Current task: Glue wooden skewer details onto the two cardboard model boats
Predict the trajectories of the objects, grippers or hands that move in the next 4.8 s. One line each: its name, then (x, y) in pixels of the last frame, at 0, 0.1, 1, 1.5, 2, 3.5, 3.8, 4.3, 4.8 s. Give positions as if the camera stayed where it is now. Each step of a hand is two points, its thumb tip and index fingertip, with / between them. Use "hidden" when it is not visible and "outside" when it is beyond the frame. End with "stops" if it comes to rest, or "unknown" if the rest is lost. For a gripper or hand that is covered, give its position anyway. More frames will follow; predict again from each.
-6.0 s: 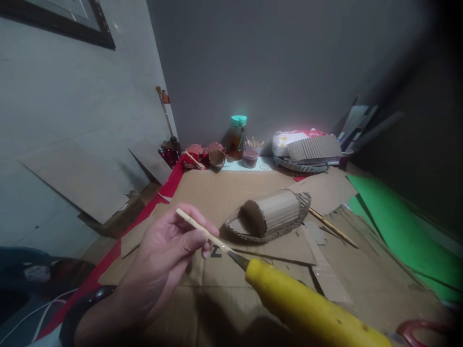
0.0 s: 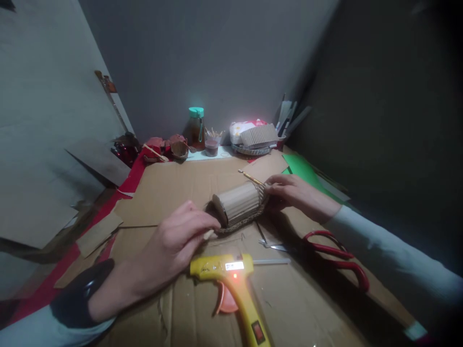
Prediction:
short wooden skewer piece: (209, 234) (204, 227) hidden hidden hidden (220, 207) stops
cardboard model boat with curved canopy: (237, 207) (237, 207) (239, 206) (236, 209) (209, 227) (213, 199) stops
left hand: (208, 228)/(224, 229) (209, 229)/(221, 231) (210, 233)/(215, 251) (207, 208)/(209, 208) (215, 209)/(214, 215) (208, 214)/(209, 206) (204, 213)/(201, 204) (198, 214)/(196, 203) (202, 211)/(196, 203)
right hand: (265, 190)/(264, 193) (263, 189)/(261, 192) (221, 255)/(216, 264) (228, 236)/(219, 240) (226, 222)/(229, 237) (228, 201)/(222, 206) (231, 207)/(225, 216) (235, 205)/(226, 212) (232, 207)/(228, 214)

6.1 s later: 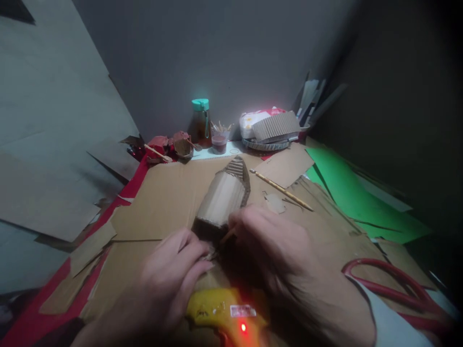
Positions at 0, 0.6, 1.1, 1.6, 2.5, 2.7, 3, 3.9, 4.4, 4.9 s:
left hand: (203, 262)/(213, 260) (200, 260)/(215, 263) (199, 261)/(213, 257) (203, 248)/(204, 257) (197, 240)/(200, 251) (207, 253)/(212, 257) (213, 254)/(217, 261) (221, 238)/(217, 217) (215, 239)/(216, 225) (213, 243)/(214, 233)
right hand: (245, 240)/(238, 251) (247, 241)/(238, 248) (249, 244)/(233, 245) (248, 236)/(233, 238) (246, 252)/(242, 265) (247, 244)/(242, 256) (248, 241)/(244, 253) (245, 229)/(242, 248) (242, 241)/(228, 247) (234, 239)/(221, 250)

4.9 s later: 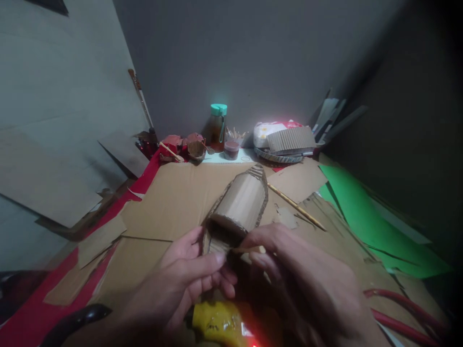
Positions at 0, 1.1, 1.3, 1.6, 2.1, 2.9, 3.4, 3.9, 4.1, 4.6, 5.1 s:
short wooden skewer piece: (247, 250) (256, 249) (259, 247) (259, 249) (258, 247) (262, 251) (259, 272) (253, 268) (251, 268) (254, 265) (250, 255)
cardboard model boat with curved canopy: (237, 210) (224, 197) (229, 198) (230, 200) (233, 204) (229, 210) (228, 209) (226, 208) (226, 207) (228, 201) (230, 207)
left hand: (229, 253)/(230, 242) (231, 248)/(230, 231) (232, 249)/(234, 231) (233, 253)/(235, 235) (233, 258)/(236, 240) (235, 254)/(228, 243) (230, 253)/(227, 238) (229, 251)/(228, 235) (231, 250)/(226, 239) (228, 242)/(221, 240) (236, 253)/(229, 244)
right hand: (260, 255)/(244, 264) (261, 258)/(244, 256) (267, 257)/(251, 260) (264, 258)/(250, 264) (264, 251)/(252, 272) (262, 257)/(254, 272) (248, 293)/(237, 275) (243, 306)/(240, 282) (241, 295)/(238, 282) (259, 275)/(240, 268) (250, 277)/(243, 283)

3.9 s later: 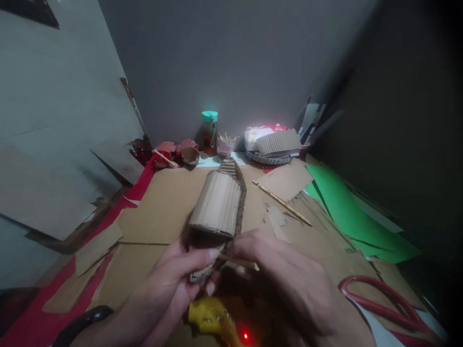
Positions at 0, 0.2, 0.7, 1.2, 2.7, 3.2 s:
short wooden skewer piece: (239, 261) (238, 261) (238, 257) (237, 250) (221, 231) (234, 272)
cardboard model boat with curved canopy: (217, 209) (217, 208) (217, 203) (220, 209) (217, 195) (235, 209)
left hand: (220, 249)/(219, 235) (222, 247)/(217, 238) (218, 241)/(213, 239) (226, 250)/(220, 243) (217, 240)/(217, 226) (223, 255)/(231, 242)
right hand: (231, 294)/(228, 274) (229, 286)/(226, 274) (241, 264)/(226, 260) (236, 268)/(231, 275) (271, 220)/(270, 208) (265, 206)/(258, 182)

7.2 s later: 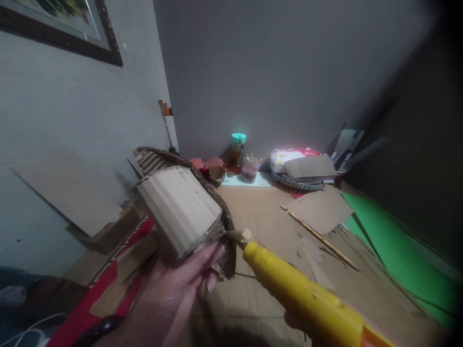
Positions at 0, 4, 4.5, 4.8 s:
short wooden skewer piece: (239, 235) (227, 205) (235, 208) (263, 240)
cardboard model boat with curved canopy: (182, 210) (192, 197) (202, 200) (227, 216)
left hand: (220, 243)/(217, 240) (219, 240)/(210, 231) (223, 246)/(221, 236) (240, 262)/(236, 237)

